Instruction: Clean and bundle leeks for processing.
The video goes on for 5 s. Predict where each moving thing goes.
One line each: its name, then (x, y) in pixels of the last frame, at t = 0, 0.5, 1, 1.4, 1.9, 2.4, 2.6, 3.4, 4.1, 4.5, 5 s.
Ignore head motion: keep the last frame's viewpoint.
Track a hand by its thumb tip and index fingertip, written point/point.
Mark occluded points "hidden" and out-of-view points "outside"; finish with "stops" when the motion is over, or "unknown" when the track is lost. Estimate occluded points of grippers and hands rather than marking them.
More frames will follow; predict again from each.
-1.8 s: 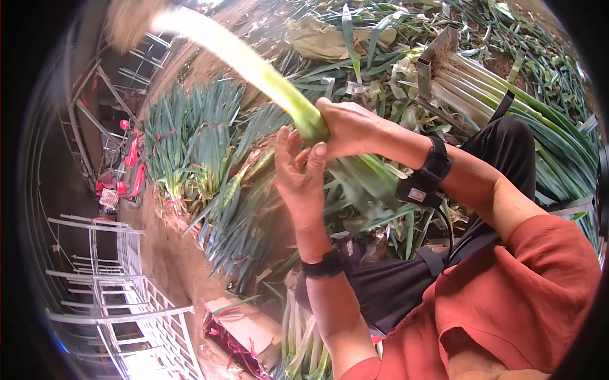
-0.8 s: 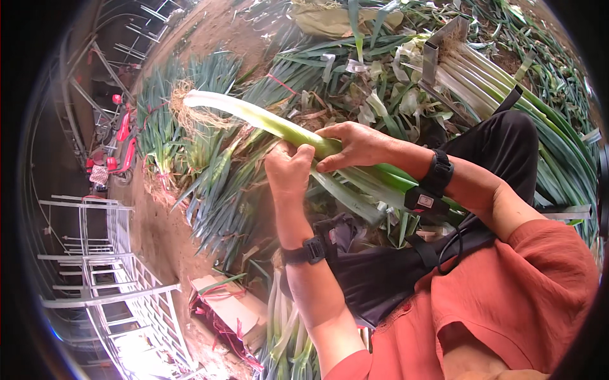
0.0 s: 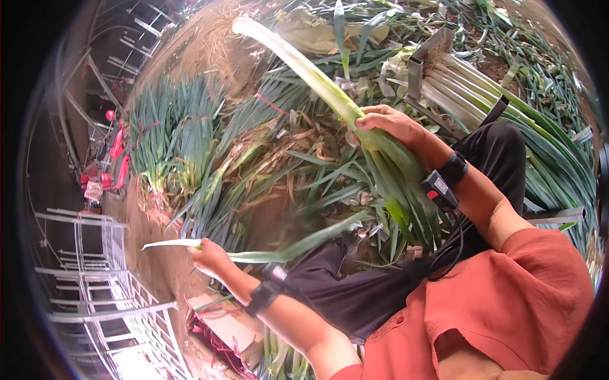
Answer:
large leek with white stalk and roots: (354, 119) (307, 175) (289, 189) (292, 192) (334, 192) (334, 192) (330, 194) (335, 191) (334, 209) (333, 210) (339, 213)
long green outer leek leaf: (271, 256) hidden hidden hidden (282, 234) stops
pale strip of leek skin: hidden hidden hidden hidden (187, 223) (277, 205) hidden hidden hidden hidden hidden
left hand: (204, 233)/(200, 238) (268, 153)/(266, 151) (232, 174)/(238, 169) (230, 177)/(229, 175) (193, 232)/(193, 237) (233, 184)/(237, 179) (236, 186)/(238, 184) (224, 215)/(219, 218) (218, 210)/(213, 205) (217, 215)/(208, 205) (223, 224)/(224, 216)
right hand: (357, 127)/(350, 131) (317, 179)/(305, 188) (299, 211)/(287, 172) (303, 214)/(285, 178) (347, 206)/(324, 187) (348, 205)/(328, 177) (346, 205)/(327, 180) (349, 203)/(337, 182) (356, 218)/(329, 197) (352, 217)/(337, 197) (358, 220)/(339, 202)

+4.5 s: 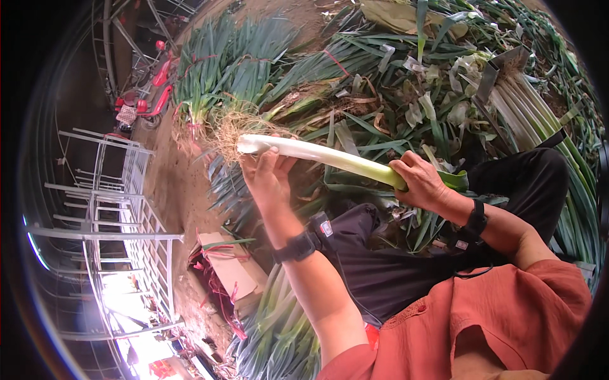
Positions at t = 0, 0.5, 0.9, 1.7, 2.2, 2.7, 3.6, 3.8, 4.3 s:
large leek with white stalk and roots: (390, 177) (392, 183) (394, 183) (401, 194) (410, 196) (414, 197) (398, 184) (389, 190) (386, 219)
thin white leek sheath: hidden hidden hidden (294, 169) (297, 172) (305, 171) (341, 146) (345, 143) (345, 143)
left hand: (270, 149)/(261, 137) (270, 162)/(271, 155) (271, 159)/(269, 148) (268, 158)/(264, 148) (267, 165)/(265, 152) (282, 162)/(273, 146) (268, 158)/(270, 152) (252, 154)/(258, 152) (216, 182)/(224, 159)
right hand: (401, 191)/(393, 166) (406, 196)/(394, 172) (407, 197)/(393, 170) (413, 212)/(394, 192) (420, 212)/(398, 203) (426, 216)/(400, 208) (407, 199)/(392, 178) (402, 202)/(389, 177) (402, 237)/(386, 227)

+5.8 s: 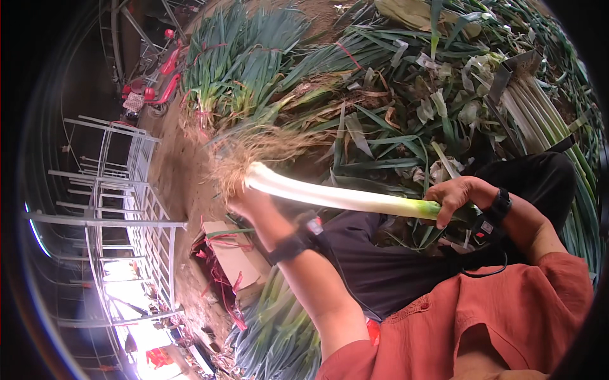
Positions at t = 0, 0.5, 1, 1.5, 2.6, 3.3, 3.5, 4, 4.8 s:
large leek with white stalk and roots: (421, 209) (391, 198) (291, 73) (559, 48) (577, 158) (569, 154) (571, 155) (565, 151) (546, 111)
left hand: (249, 166)/(247, 162) (157, 197)/(173, 170) (146, 238)/(144, 237) (225, 86)/(218, 83) (468, 121)/(465, 108) (520, 131)/(522, 118) (539, 130)/(543, 117) (547, 129)/(546, 112) (469, 253)/(459, 260)
right hand: (439, 227)/(432, 223) (418, 214)/(409, 209) (444, 74)/(416, 36) unknown

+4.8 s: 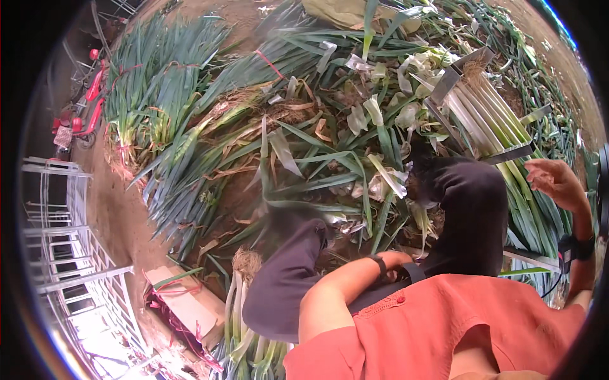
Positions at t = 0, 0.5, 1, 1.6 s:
unpeeled leek with dry brown skin: (233, 148) (233, 148) (233, 148) (213, 155)
left hand: (420, 264)/(410, 269) (427, 273)/(423, 278) (381, 227)/(373, 243) (266, 179)/(268, 182)
right hand: (532, 177)/(526, 163) (303, 78)/(307, 74) (282, 122)/(272, 112) (267, 127)/(267, 119)

